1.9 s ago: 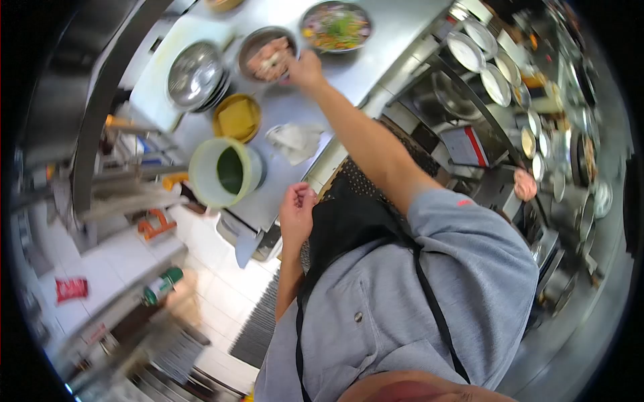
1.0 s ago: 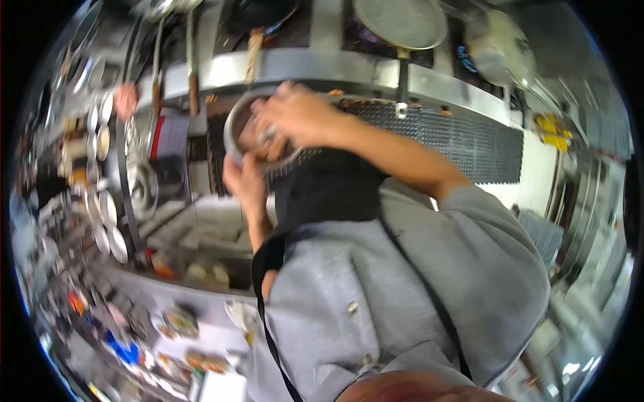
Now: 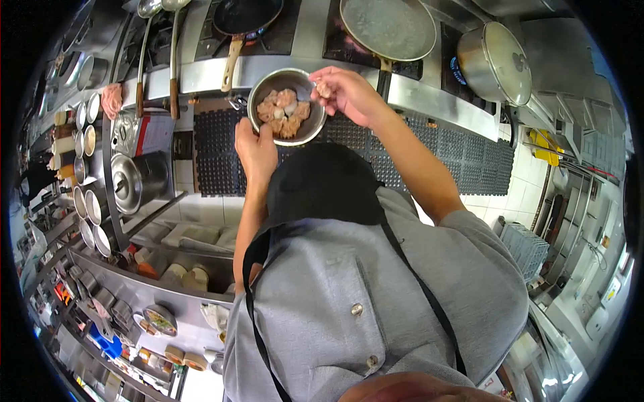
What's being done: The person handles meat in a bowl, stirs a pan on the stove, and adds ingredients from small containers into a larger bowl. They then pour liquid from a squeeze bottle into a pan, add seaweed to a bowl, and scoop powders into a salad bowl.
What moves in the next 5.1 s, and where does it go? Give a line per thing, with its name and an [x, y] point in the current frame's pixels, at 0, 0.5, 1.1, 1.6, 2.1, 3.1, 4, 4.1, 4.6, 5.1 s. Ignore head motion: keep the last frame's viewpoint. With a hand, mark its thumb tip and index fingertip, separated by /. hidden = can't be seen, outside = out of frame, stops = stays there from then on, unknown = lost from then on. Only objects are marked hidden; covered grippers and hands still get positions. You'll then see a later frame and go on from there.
steel mixing bowl: [287, 107] [278, 124] [261, 135] [282, 124] [288, 116] [322, 146] [306, 137] [299, 129] [266, 125] [292, 114]
raw meat pieces: [284, 113] [275, 131] [253, 137] [277, 130] [285, 124] [315, 150] [300, 143] [292, 134] [259, 133] [282, 120]
left hand: [265, 124]/[260, 127] [257, 142]/[254, 145] [246, 151]/[241, 150] [263, 139]/[258, 140] [270, 133]/[266, 134] [218, 99]/[227, 99] [234, 105]/[244, 107] [232, 124]/[244, 125] [257, 149]/[256, 152] [285, 140]/[281, 142]
right hand: [319, 80]/[313, 77] [384, 31]/[386, 32] [259, 133]/[264, 123] [284, 103]/[285, 94] [365, 26]/[365, 29] [333, 152]/[332, 145] [316, 142]/[318, 136] [312, 132]/[314, 126] [277, 139]/[276, 118] [300, 126]/[295, 109]

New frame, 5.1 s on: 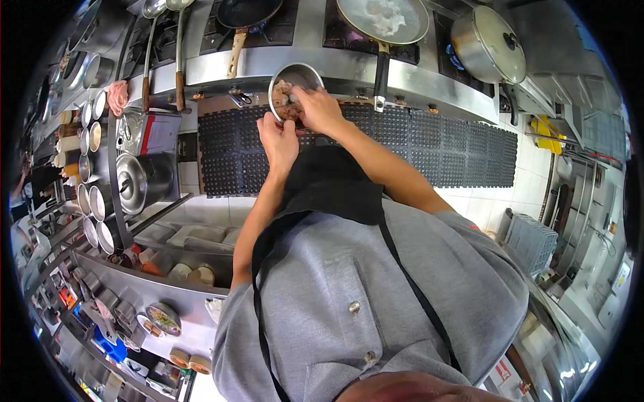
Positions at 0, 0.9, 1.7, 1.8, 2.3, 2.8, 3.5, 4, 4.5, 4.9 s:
steel mixing bowl: [296, 92] [310, 81] [289, 92] [283, 93] [279, 101] [286, 94] [284, 102] [287, 100] [292, 95] [286, 91]
raw meat pieces: [286, 100] [304, 89] [282, 101] [278, 100] [279, 110] [280, 103] [278, 113] [273, 109] [289, 111] [283, 108]
left hand: [289, 118]/[286, 120] [299, 102]/[298, 97] [280, 113]/[278, 112] [279, 114]/[278, 114] [277, 122]/[271, 124] [278, 115]/[276, 115] [276, 121]/[274, 121] [277, 124]/[272, 126] [283, 114]/[281, 115] [280, 114]/[277, 113]
right hand: [304, 107]/[298, 91] [336, 56]/[332, 57] [315, 74]/[307, 65] [290, 87]/[286, 74] [267, 85]/[265, 85] [300, 51]/[300, 49] [293, 84]/[287, 74] [274, 115]/[270, 102] [366, 13]/[371, 16] [293, 91]/[290, 86]

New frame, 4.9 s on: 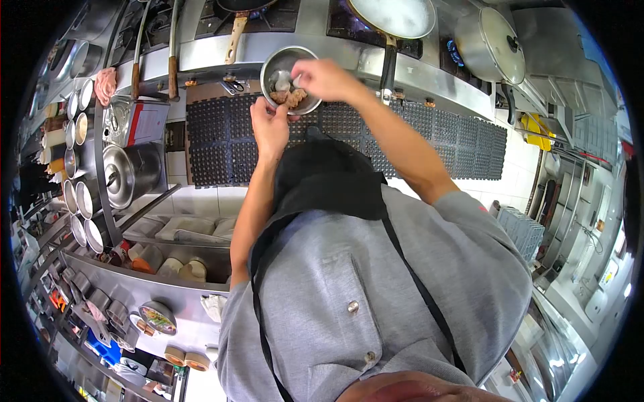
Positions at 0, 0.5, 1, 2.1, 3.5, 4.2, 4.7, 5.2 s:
steel mixing bowl: [292, 79] [288, 79] [299, 85] [299, 76] [294, 83] [302, 93] [292, 91] [302, 82]
left hand: [284, 103]/[282, 102] [278, 104]/[273, 105] [289, 102]/[286, 105] [289, 96]/[284, 100] [286, 104]/[281, 109] [291, 112]/[285, 114] [283, 112]/[277, 115] [291, 101]/[285, 104]
right hand: [300, 79]/[297, 74] [285, 95]/[288, 82] [310, 106]/[312, 100] [350, 33]/[346, 30] [391, 1]/[394, 9] [296, 100]/[288, 96] [363, 11]/[356, 15] [321, 92]/[301, 84]

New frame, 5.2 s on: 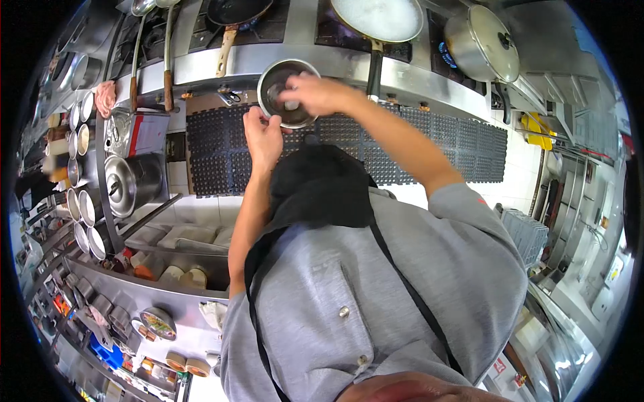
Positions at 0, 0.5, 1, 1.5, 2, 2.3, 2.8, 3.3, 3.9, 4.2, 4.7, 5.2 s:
steel mixing bowl: [289, 92] [245, 131] [188, 320] [200, 368] [234, 369] stops
left hand: [277, 112]/[271, 115] [228, 162]/[225, 167] [197, 328]/[201, 330] [214, 380]/[215, 380] [245, 388]/[246, 388] [188, 232]/[189, 227] [304, 84]/[314, 84] [312, 84]/[307, 84] [308, 83]/[311, 83] [308, 83]/[310, 83] [284, 107]/[289, 112] [194, 217]/[203, 215]
right hand: [307, 102]/[288, 95] [351, 28]/[344, 17] [257, 61]/[242, 54] [207, 304]/[200, 311] [222, 323]/[212, 334] [239, 210]/[236, 205] [411, 178]/[415, 172] [404, 163]/[404, 158] [400, 166]/[401, 159] [400, 165]/[401, 160] [368, 156]/[368, 149] [158, 90]/[162, 96]

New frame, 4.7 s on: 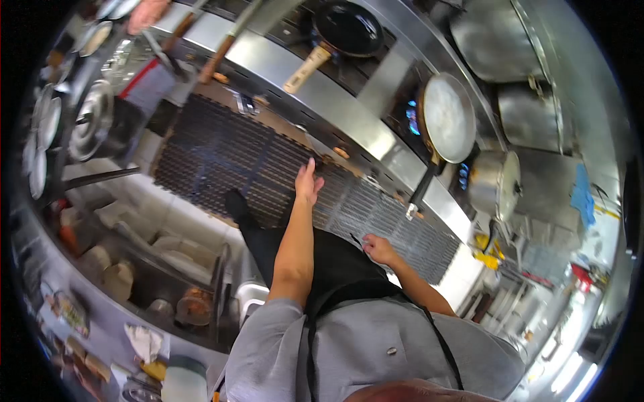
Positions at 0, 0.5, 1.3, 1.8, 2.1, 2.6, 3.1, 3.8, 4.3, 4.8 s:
large steel ladle with wooden handle: [231, 38] [254, 7] [98, 134] hidden hidden hidden hidden hidden hidden hidden
small metal spoon: hidden hidden hidden outside hidden hidden hidden hidden [93, 25] [85, 30]
left hand: [310, 158]/[307, 162] [160, 223]/[168, 223] [62, 157]/[59, 148] unknown
right hand: [362, 243]/[364, 236] [210, 49]/[207, 60] [95, 54]/[101, 61] outside unknown

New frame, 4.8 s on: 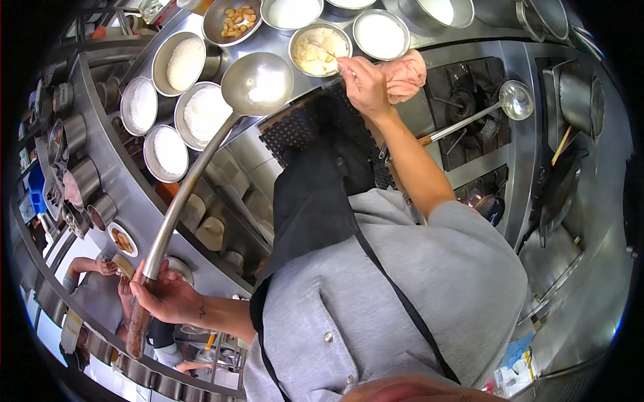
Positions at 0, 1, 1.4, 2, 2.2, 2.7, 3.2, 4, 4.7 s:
large steel ladle with wooden handle: [194, 173] [204, 172] [208, 161] [181, 139] [182, 121] [517, 148] [476, 289] [447, 333] [453, 313]
small metal spoon: [326, 51] [360, 43] [299, 4] outside outside outside outside hidden hidden
squeeze bottle of dark sauce: hidden hidden hidden hidden hidden hidden outside [546, 243] [502, 295]
left hand: [130, 288]/[137, 258] [133, 279]/[141, 250] [133, 259]/[144, 232] [116, 233]/[128, 210] [112, 235]/[124, 208] [343, 78]/[351, 37] outside [530, 203]/[560, 187] [500, 287]/[503, 286]
right hand: [341, 65]/[342, 60] [405, 44]/[394, 45] outside/[312, 2] outside outside [466, 143]/[461, 132] [456, 288]/[457, 284] [448, 331]/[443, 331] [450, 310]/[446, 311]

